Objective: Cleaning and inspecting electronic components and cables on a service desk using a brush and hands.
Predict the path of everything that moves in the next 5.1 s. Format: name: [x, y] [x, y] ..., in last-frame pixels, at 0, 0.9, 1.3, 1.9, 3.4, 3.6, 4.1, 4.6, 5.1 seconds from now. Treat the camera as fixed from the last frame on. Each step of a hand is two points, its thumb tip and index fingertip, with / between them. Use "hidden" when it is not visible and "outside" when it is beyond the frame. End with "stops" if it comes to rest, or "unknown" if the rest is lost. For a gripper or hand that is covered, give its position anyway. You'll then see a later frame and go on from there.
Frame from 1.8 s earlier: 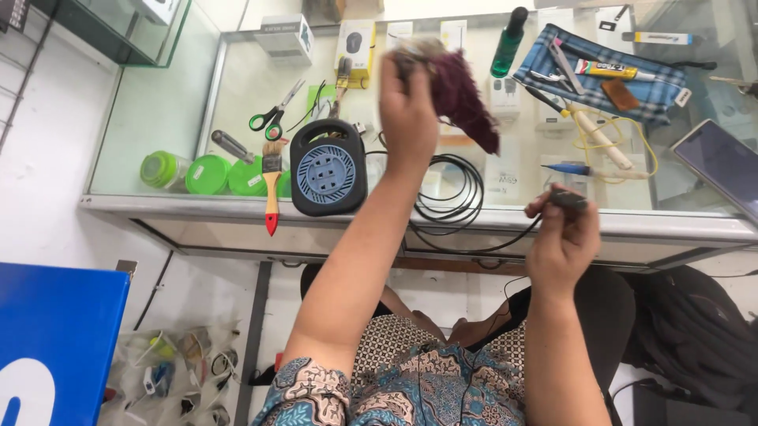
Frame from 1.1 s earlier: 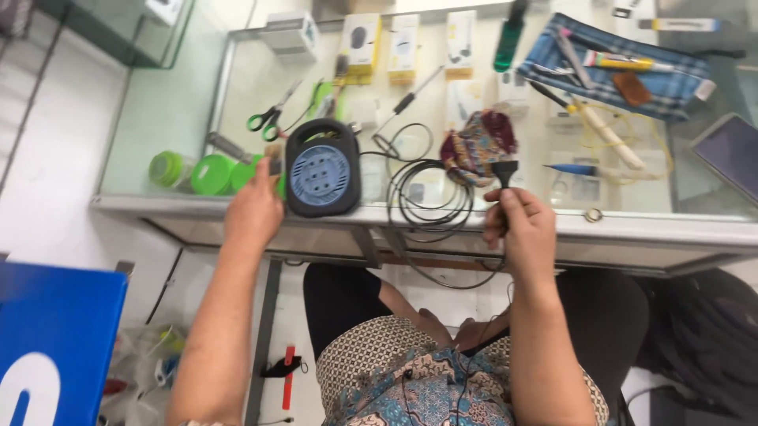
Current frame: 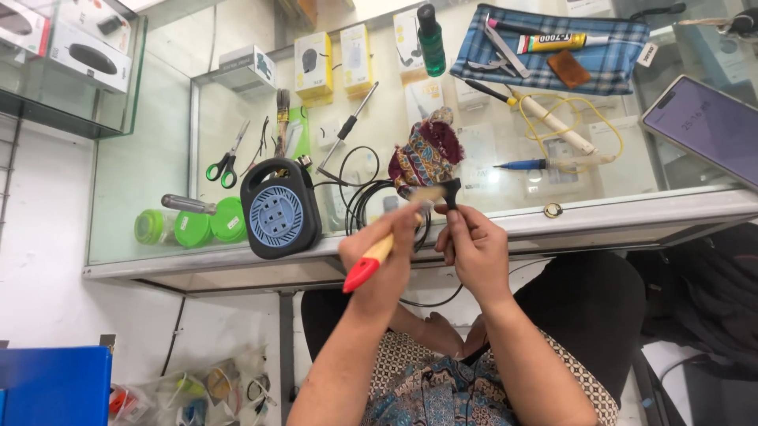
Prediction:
wooden paintbrush with red-tipped handle: [381, 246] [395, 253] [335, 269] [388, 275] [346, 241] [312, 209] [333, 235] [349, 265] [351, 293]
black power cord with plug: [450, 191] [445, 203] [441, 205] [424, 210] [432, 229] [433, 229] [434, 239] [429, 237] [423, 239]
left hand: [414, 213]/[426, 208] [425, 227]/[437, 228] [348, 243]/[363, 233] [401, 261]/[412, 232] [390, 244]/[397, 226] [340, 196]/[359, 203] [368, 228]/[384, 235] [384, 255]/[397, 247] [385, 277]/[400, 260]
right hand: [454, 213]/[437, 210] [452, 218]/[437, 214] [457, 216]/[438, 219] [434, 225]/[431, 222] [438, 235]/[435, 230] [445, 236]/[438, 232] [444, 242]/[436, 241] [439, 248]/[434, 239] [434, 246]/[426, 240]

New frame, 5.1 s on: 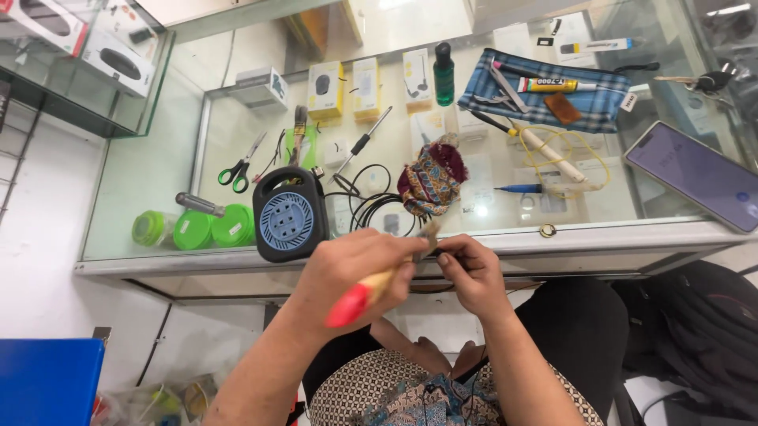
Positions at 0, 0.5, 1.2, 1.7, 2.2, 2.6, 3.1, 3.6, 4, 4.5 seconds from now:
maroon patterned cloth: [432, 179] [432, 179] [432, 179] [432, 179] [432, 179] [432, 179] [432, 179] [432, 179] [442, 169] [376, 171]
wooden paintbrush with red-tipped handle: [381, 278] [359, 294] [177, 245] [188, 234] stops
green-handled scissors: [242, 166] [242, 166] [242, 166] [242, 166] [247, 156] [232, 102] [407, 103] [604, 105] stops
black power cord with plug: [432, 248] [428, 244] [429, 233] [431, 227] [426, 231] [428, 229] [370, 222] [467, 223] [507, 197] [516, 198]
left hand: [413, 266]/[426, 252] [388, 280]/[400, 265] [193, 265]/[178, 228] [219, 199]/[224, 182] [257, 177]/[237, 177] [241, 117]/[228, 122] [624, 119]/[605, 107] [527, 72]/[502, 106] [417, 189]/[431, 174] [333, 161]/[353, 175]
right hand: [443, 256]/[435, 250] [439, 254]/[432, 249] [438, 245]/[432, 241] [440, 239]/[430, 234] [440, 242]/[433, 236] [443, 244]/[437, 242] [467, 255]/[454, 251] [473, 242]/[469, 240] [508, 216]/[500, 216] [516, 216]/[505, 213]

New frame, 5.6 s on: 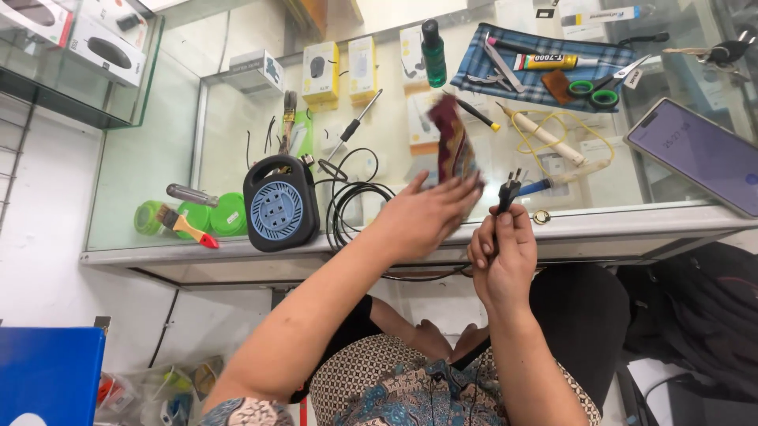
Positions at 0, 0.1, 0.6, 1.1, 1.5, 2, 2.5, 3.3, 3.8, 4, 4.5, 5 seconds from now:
maroon patterned cloth: [454, 144] [443, 150] [403, 133] [432, 206] [452, 208] [439, 206] [438, 206] [438, 208] [406, 189] [434, 204] [436, 213] [410, 216]
black power cord with plug: [508, 193] [508, 192] [480, 193] [441, 224] [437, 225] [455, 211] [434, 217] [425, 229] [445, 211] [444, 233] [436, 236] [439, 225]
left hand: [459, 218]/[481, 196] [439, 232]/[462, 210] [396, 146]/[404, 138] [402, 235]/[418, 222] [425, 252]/[440, 227] [429, 265]/[452, 234] [437, 229]/[435, 219] [427, 218]/[423, 229] [398, 250]/[422, 207] [426, 229]/[432, 214] [416, 219]/[424, 224] [391, 217]/[398, 216]
right hand: [508, 213]/[495, 209] [508, 212]/[495, 209] [482, 213]/[476, 212] [449, 244]/[445, 244] [449, 244]/[443, 244] [459, 237]/[457, 242] [435, 244]/[432, 246] [428, 244]/[423, 245] [450, 234]/[449, 233] [437, 243]/[440, 242] [440, 244]/[433, 243] [446, 244]/[442, 238]

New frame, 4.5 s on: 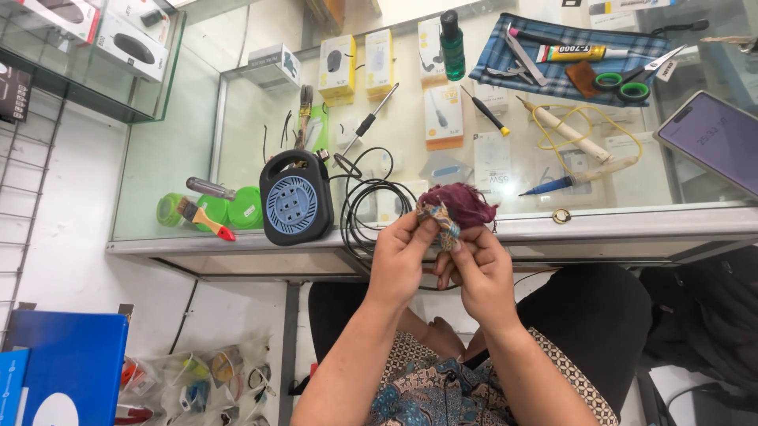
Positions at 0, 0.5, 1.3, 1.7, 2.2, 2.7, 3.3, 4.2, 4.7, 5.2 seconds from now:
maroon patterned cloth: [452, 211] [426, 214] [441, 236] [408, 222] [427, 214] [413, 248] [421, 271] [392, 233] [438, 275] [392, 279]
black power cord with plug: [452, 234] [456, 224] [451, 261] [455, 257] [449, 221] [439, 208] [472, 153] [510, 139] [451, 161] [557, 155]
left hand: [432, 217]/[440, 222] [406, 215]/[413, 214] [450, 271]/[440, 249] [376, 222]/[392, 218] [421, 235]/[425, 227] [416, 247]/[412, 228] [411, 264]/[407, 282] [384, 258]/[398, 255] [425, 255]/[421, 264] [367, 284]/[376, 285]
right hand: [456, 244]/[449, 242] [463, 243]/[459, 237] [465, 266]/[449, 274] [457, 267]/[446, 267] [455, 240]/[450, 222] [434, 226]/[448, 200] [462, 169]/[474, 132] [502, 165]/[517, 129] [441, 176]/[459, 150] outside

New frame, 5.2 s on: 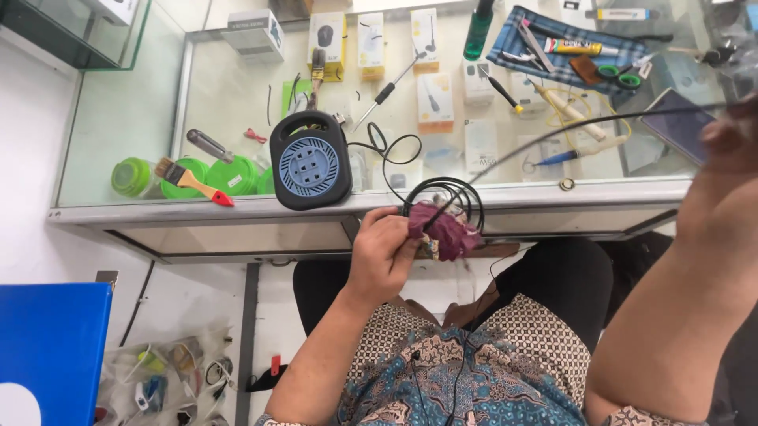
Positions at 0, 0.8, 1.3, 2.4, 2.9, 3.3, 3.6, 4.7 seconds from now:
maroon patterned cloth: [442, 231] [428, 210] [437, 228] [431, 263] [437, 229] [441, 259] [435, 294] [442, 251]
black power cord with plug: [580, 125] [437, 83] [440, 149] [437, 144] [442, 173] [428, 163] stops
left hand: [419, 235]/[422, 239] [410, 203]/[425, 209] [421, 210]/[432, 221] [419, 263]/[433, 262] [422, 225]/[439, 230] [429, 264]/[437, 266] [439, 317]/[442, 325] [431, 254]/[441, 261]
right hand: outside [445, 105]/[447, 99] [463, 106]/[458, 108] [429, 31]/[424, 57] [417, 193]/[420, 209] [418, 87]/[420, 114] [408, 12]/[421, 46] [416, 91]/[414, 109]

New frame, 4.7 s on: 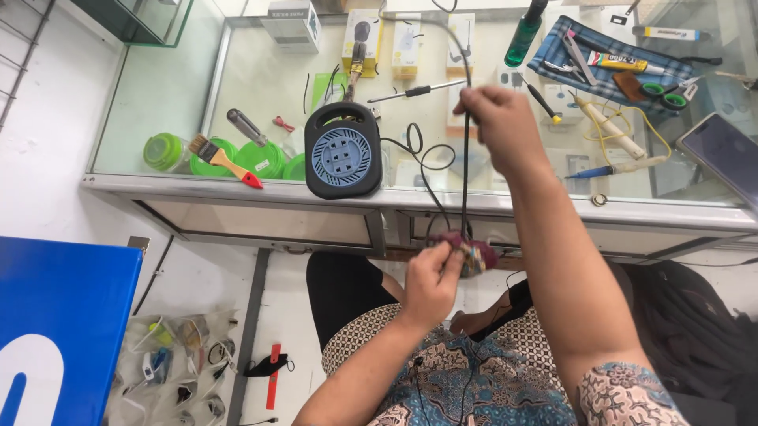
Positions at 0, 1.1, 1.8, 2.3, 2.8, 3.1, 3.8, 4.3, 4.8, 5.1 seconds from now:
maroon patterned cloth: [469, 253] [449, 210] [422, 201] [425, 206] [413, 191] [409, 182] [468, 263] [401, 276] [345, 259] [317, 259]
black power cord with plug: [465, 166] [439, 174] [451, 178] [460, 173] [489, 199] [491, 206] [495, 181] [502, 178] [517, 199] [495, 190]
left hand: [458, 255]/[466, 263] [432, 212]/[441, 227] [393, 199]/[405, 196] [430, 223]/[430, 212] [411, 204]/[406, 195] [412, 200]/[408, 180] [455, 284]/[465, 254] [379, 267]/[390, 264] [329, 276]/[338, 270] [316, 278]/[322, 263]
right hand: [461, 91]/[457, 109] [433, 134]/[427, 152] [461, 114]/[454, 144] [471, 149]/[462, 150] [493, 187]/[478, 197] [510, 180]/[498, 195] [546, 150]/[529, 158] [633, 77]/[604, 77] [607, 70]/[576, 61] [546, 108]/[528, 114]

